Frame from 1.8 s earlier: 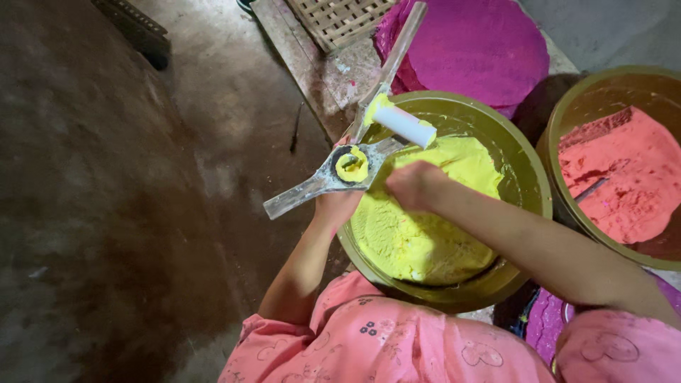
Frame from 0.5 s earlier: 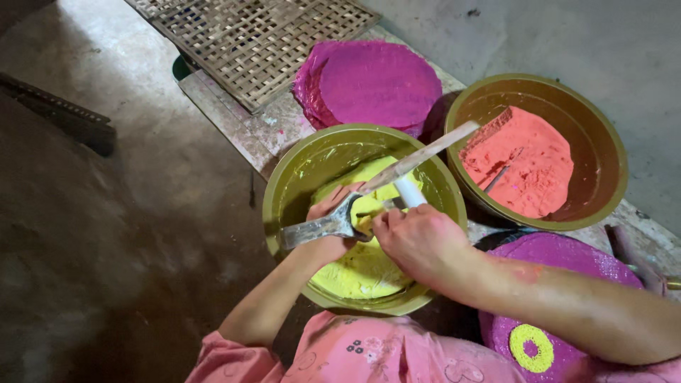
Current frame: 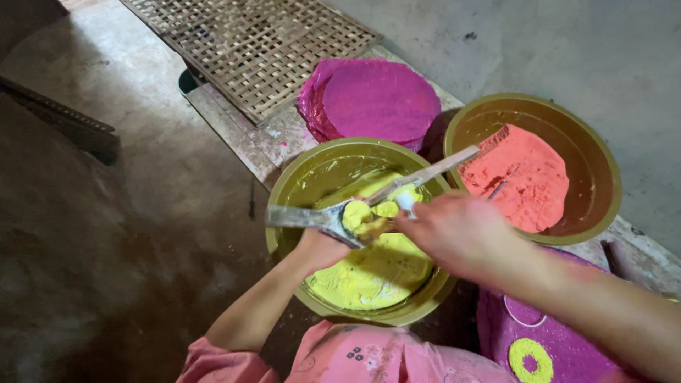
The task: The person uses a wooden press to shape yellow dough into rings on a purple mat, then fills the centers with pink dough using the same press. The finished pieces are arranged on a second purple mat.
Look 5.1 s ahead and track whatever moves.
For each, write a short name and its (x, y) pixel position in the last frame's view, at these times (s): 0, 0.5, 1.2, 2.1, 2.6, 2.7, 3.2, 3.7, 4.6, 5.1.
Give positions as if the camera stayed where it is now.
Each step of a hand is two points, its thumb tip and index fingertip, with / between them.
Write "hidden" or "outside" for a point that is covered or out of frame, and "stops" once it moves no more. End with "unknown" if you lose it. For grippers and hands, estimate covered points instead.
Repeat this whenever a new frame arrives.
wooden dough press with brass barrel: (360, 211) (355, 216) (316, 182) (398, 237) (374, 291) (375, 284) (527, 306) outside outside outside
wooden spatula with yellow dough: (385, 224) (373, 221) (359, 242) (349, 251) (343, 257) stops
thin white ring: (525, 305) (525, 305) (525, 305) (525, 305) (525, 305) (525, 305) (525, 305) (525, 305) (543, 357) (554, 371)
round tray with purple mat: (559, 324) (559, 324) (559, 324) (559, 324) (559, 324) (559, 324) (559, 324) (561, 355) (572, 345) (572, 345)
left hand: (366, 239)/(362, 208) (359, 237)/(357, 203) (326, 200)/(311, 169) (379, 285)/(404, 267) (390, 310)/(395, 286) (399, 316)/(410, 291) (470, 300)/(488, 256) (519, 306)/(516, 294) outside/(553, 320) outside/(568, 328)
right hand: (419, 234)/(403, 222) (410, 243)/(395, 222) (383, 254)/(378, 234) (465, 203)/(441, 161) (420, 319)/(408, 293) (417, 311)/(413, 268) outside/(501, 331) outside outside outside

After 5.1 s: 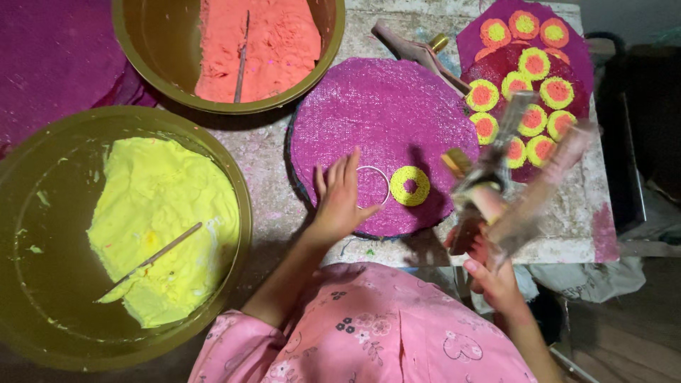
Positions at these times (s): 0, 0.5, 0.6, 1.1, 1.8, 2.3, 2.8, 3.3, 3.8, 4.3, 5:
wooden dough press with brass barrel: (494, 200) (408, 197) (407, 187) (386, 166) (378, 157) (404, 172) (530, 183) (543, 200) (509, 188) (397, 196) (372, 166)
thin white ring: (369, 187) (360, 187) (360, 187) (360, 187) (360, 187) (360, 187) (367, 189) (340, 160) (355, 181) (351, 189) (351, 189)
left hand: (380, 208)/(352, 148) (328, 149)/(344, 119) (327, 141)/(337, 112) (300, 110)/(307, 104) (299, 78)/(310, 87) (326, 110)/(351, 102) (370, 215)/(377, 149) (310, 169)/(280, 140) (351, 216)/(362, 199) (294, 121)/(347, 109) (289, 114)/(304, 124)
right hand: (467, 258)/(477, 218) (464, 211)/(432, 221) (465, 195)/(443, 214) (426, 179)/(426, 218) (409, 174)/(415, 198) (446, 192)/(454, 215) (580, 236)/(500, 219) (583, 256)/(500, 230) (551, 241)/(474, 221) (440, 197)/(423, 230) (402, 177)/(427, 197)

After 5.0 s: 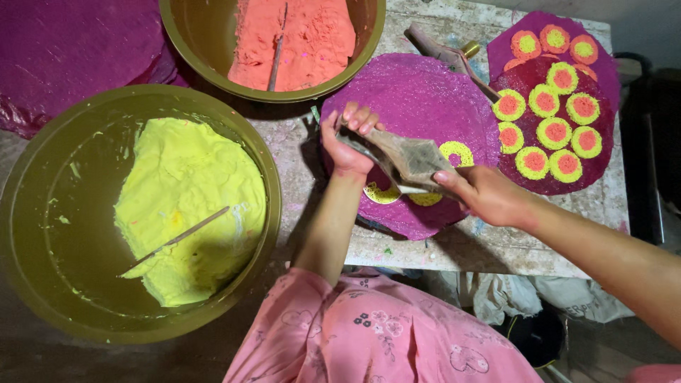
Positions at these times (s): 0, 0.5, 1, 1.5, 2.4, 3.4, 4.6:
wooden dough press with brass barrel: (408, 162) (391, 167) (520, 178) (557, 214) (529, 203) (520, 205) (382, 177)
thin white ring: (381, 183) (381, 183) (385, 183) (360, 138) (380, 184) (371, 184) (371, 184)
left hand: (332, 104)/(345, 115) (317, 105)/(333, 118) (384, 210)/(390, 147) (337, 134)/(310, 93) (380, 212)/(379, 197) (341, 177)/(333, 156) (288, 121)/(318, 139)
right hand: (438, 175)/(457, 197) (422, 179)/(437, 208) (570, 210)/(511, 220) (597, 256)/(518, 249) (569, 243)/(498, 239) (556, 243)/(492, 242) (413, 180)/(429, 201)

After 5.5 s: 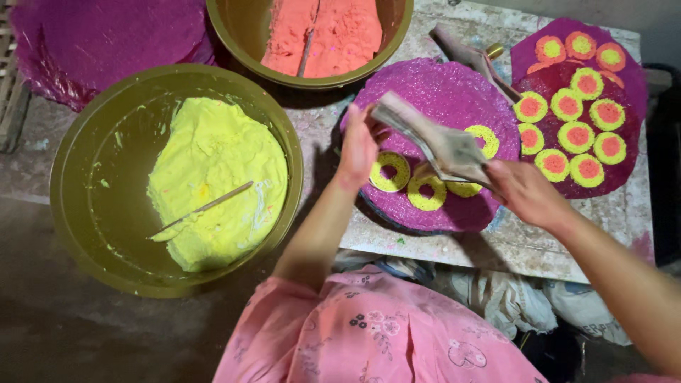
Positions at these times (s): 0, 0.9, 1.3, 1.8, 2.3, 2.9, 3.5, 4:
wooden dough press with brass barrel: (447, 149) (559, 189) (554, 190) (561, 199) (556, 186) (558, 186) (496, 184) (390, 288)
thin white ring: (389, 172) (389, 172) (392, 171) (396, 171) (396, 171) (392, 171) (401, 128) (401, 128)
left hand: (352, 104)/(382, 101) (373, 181)/(371, 177) (381, 165)/(379, 162) (365, 180)/(373, 155) (367, 195)/(375, 165) (399, 195)/(379, 139) (437, 197)/(457, 140) (363, 309)/(388, 283)
right hand: (492, 162)/(495, 191) (585, 231)/(528, 232) (579, 234)/(523, 234) (584, 241)/(532, 239) (580, 230)/(527, 230) (581, 229)/(528, 230) (498, 225)/(499, 239) (438, 302)/(435, 245)

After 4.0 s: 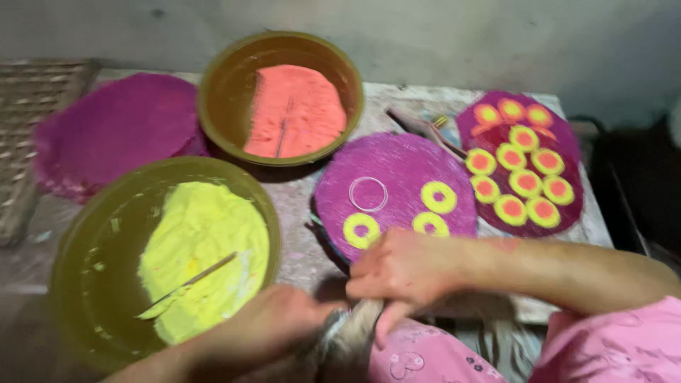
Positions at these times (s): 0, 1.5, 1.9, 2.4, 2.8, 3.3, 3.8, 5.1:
wooden dough press with brass barrel: (346, 335) (42, 302) (50, 300) (110, 290) (170, 277) (91, 266) (86, 251) (158, 267)
wooden spatula with yellow dough: (188, 284) hidden hidden (198, 250) (186, 260) (170, 273) (182, 261) hidden
left hand: (322, 358)/(344, 331) (82, 302)/(41, 297) (87, 302)/(42, 297) (131, 288)/(91, 266) (195, 287)/(178, 262) (119, 275)/(64, 259) (108, 253)/(13, 248) (175, 280)/(153, 248)
right hand: (388, 343)/(382, 292) (169, 254)/(157, 256) (218, 301)/(188, 304) (203, 245)/(198, 245) (188, 289)/(174, 283) (172, 288)/(143, 267) (196, 278)/(182, 260) (178, 277)/(168, 270)

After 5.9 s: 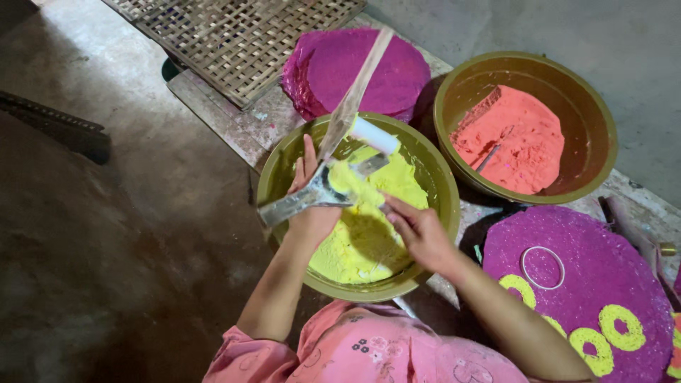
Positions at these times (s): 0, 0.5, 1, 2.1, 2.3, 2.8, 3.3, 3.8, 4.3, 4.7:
wooden dough press with brass barrel: (335, 170) (383, 198) (378, 260) (540, 333) outside outside outside outside (635, 376) (590, 373)
wooden spatula with yellow dough: (370, 198) (371, 206) (371, 214) stops
thin white ring: (543, 267) (543, 267) (543, 267) (543, 267) (543, 267) (543, 267) (543, 267) (542, 319) (566, 326) (566, 326)
round tray with purple mat: (577, 296) (577, 296) (577, 296) (577, 296) (577, 296) (589, 320) (583, 329) (585, 321) stops
left hand: (346, 193)/(335, 163) (366, 242)/(383, 218) (373, 289)/(373, 250) (531, 303)/(527, 245) (524, 241)/(495, 209) (546, 255)/(563, 248) (500, 296)/(516, 300) (517, 326)/(529, 319) (546, 297)/(566, 278) (558, 279)/(605, 270)
right hand: (391, 214)/(383, 191) (444, 191)/(449, 131) (427, 274)/(418, 271) outside outside outside outside outside outside outside

